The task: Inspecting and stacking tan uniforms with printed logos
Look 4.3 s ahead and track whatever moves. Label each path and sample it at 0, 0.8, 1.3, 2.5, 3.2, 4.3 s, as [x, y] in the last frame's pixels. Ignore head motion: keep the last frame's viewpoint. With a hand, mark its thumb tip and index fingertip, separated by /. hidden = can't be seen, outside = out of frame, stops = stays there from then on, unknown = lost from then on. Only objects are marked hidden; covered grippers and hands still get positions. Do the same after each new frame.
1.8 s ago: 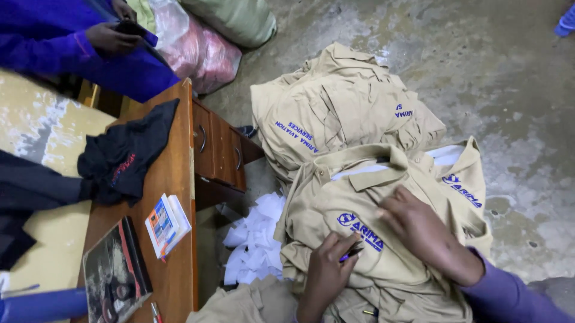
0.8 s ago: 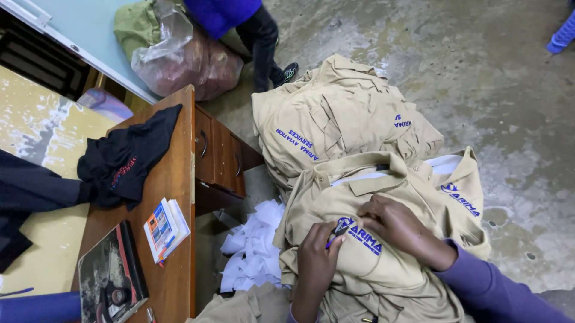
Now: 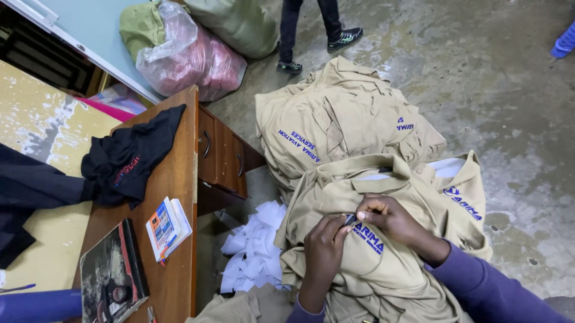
tan polo shirt with blue logo: [364, 244] [363, 244] [363, 241] [369, 257] [365, 257] [373, 252]
purple thread snips: [349, 221] [352, 269] [315, 233] [320, 235] hidden [389, 305]
left hand: [346, 226]/[345, 218] [365, 266]/[363, 245] [329, 230]/[314, 217] [333, 225]/[330, 220] [323, 263]/[319, 234] [405, 314]/[407, 288]
right hand: [358, 215]/[358, 221] [353, 196]/[363, 187] [353, 192]/[362, 187] [372, 262]/[351, 241] [414, 258]/[391, 249] [391, 242]/[380, 232]

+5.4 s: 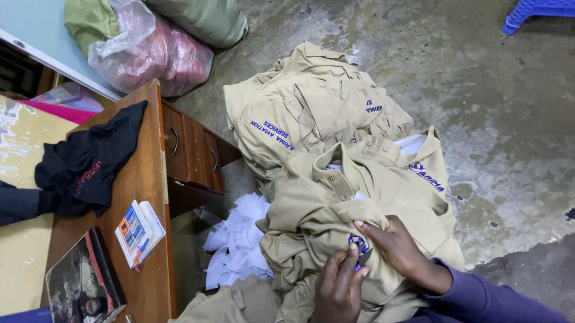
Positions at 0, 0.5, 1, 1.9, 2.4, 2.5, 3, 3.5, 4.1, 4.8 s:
purple thread snips: [360, 260] [359, 256] [355, 252] [358, 256] [355, 256] [355, 256] [352, 255] [342, 252] [336, 256] [334, 254]
left hand: [364, 266]/[355, 247] [357, 265]/[349, 248] [358, 262]/[348, 247] [359, 267]/[348, 248] [356, 262]/[345, 245] [357, 262]/[345, 245] [352, 264]/[346, 247] [340, 257]/[338, 241] [342, 255]/[348, 241] [342, 250]/[347, 240]
right hand: [355, 225]/[360, 237] [356, 223]/[367, 239] [356, 228]/[352, 235] [360, 221]/[349, 220] [355, 227]/[347, 223] [355, 229]/[348, 220] [358, 234]/[357, 223] [366, 214]/[350, 210] stops

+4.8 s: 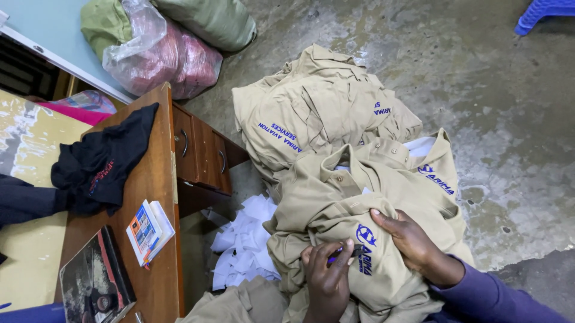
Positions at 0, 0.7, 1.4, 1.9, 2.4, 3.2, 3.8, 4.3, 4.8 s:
purple thread snips: [339, 256] [339, 253] [341, 252] [337, 236] [340, 245] stops
left hand: [347, 252]/[352, 242] [346, 250]/[353, 241] [350, 254]/[352, 236] [344, 241]/[343, 224] [350, 250]/[352, 234] [354, 247]/[353, 231] [350, 241]/[354, 231] stops
right hand: [371, 213]/[355, 210] [370, 213]/[354, 209] [368, 192]/[352, 200] [359, 262]/[349, 228] [371, 221]/[358, 202] [368, 223]/[357, 209] stops

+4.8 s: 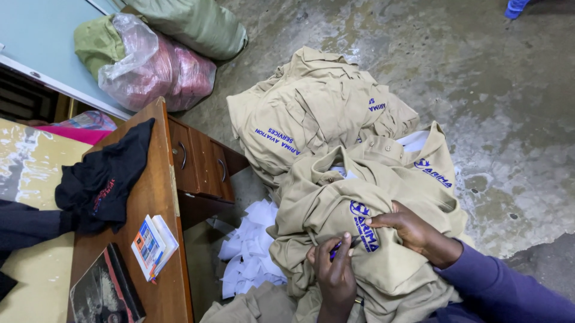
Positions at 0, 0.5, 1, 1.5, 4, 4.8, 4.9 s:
purple thread snips: [339, 248] [339, 249] [341, 249] [339, 246] [274, 247] [320, 243] [327, 242]
left hand: [345, 248]/[348, 236] [346, 249]/[348, 236] [349, 250]/[350, 236] [346, 247]/[349, 235] [297, 242]/[281, 231] [309, 264]/[311, 281] [319, 250]/[315, 266]
right hand: [365, 226]/[355, 214] [365, 226]/[354, 213] [364, 227]/[355, 217] [365, 229]/[354, 215] [463, 251]/[421, 255] [354, 233]/[345, 198] [354, 229]/[348, 203]

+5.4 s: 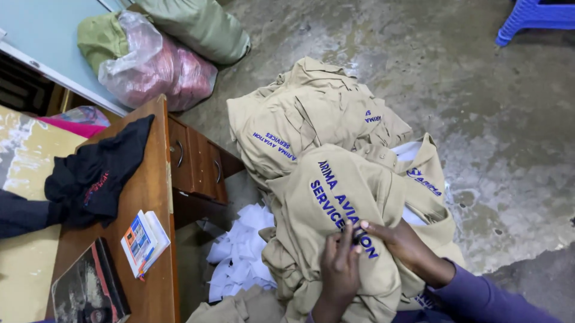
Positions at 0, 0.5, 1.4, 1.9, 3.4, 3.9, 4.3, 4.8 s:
purple thread snips: [357, 235] [356, 251] [357, 244] [357, 244] [360, 258] [361, 257] [354, 262] [354, 250]
left hand: [357, 250]/[347, 225] [357, 254]/[353, 234] [355, 250]/[354, 235] [353, 248]/[352, 235] [358, 263]/[355, 248] [357, 263]/[356, 247] [354, 263]/[349, 244] [352, 255]/[344, 236]
right hand: [361, 225]/[352, 204] [364, 223]/[357, 202] [360, 225]/[356, 207] [362, 226]/[358, 204] [360, 228]/[357, 207] [359, 227]/[358, 207] [368, 240]/[360, 222] [380, 251]/[368, 238]

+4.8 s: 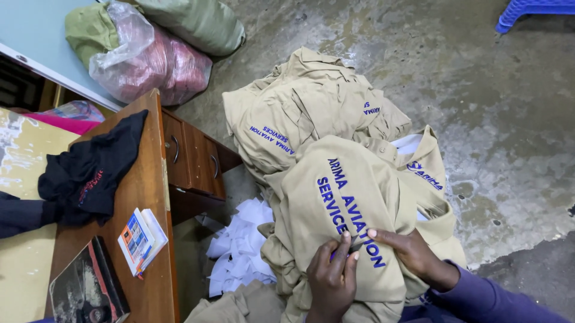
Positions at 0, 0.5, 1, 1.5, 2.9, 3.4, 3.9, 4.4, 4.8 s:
right hand: [381, 246]/[370, 233] [374, 245]/[365, 229] [367, 241]/[361, 223] [374, 252]/[363, 236] [374, 223]/[361, 216] [373, 227]/[363, 219] [372, 226]/[361, 218] [376, 236]/[367, 225] [372, 230]/[361, 221]

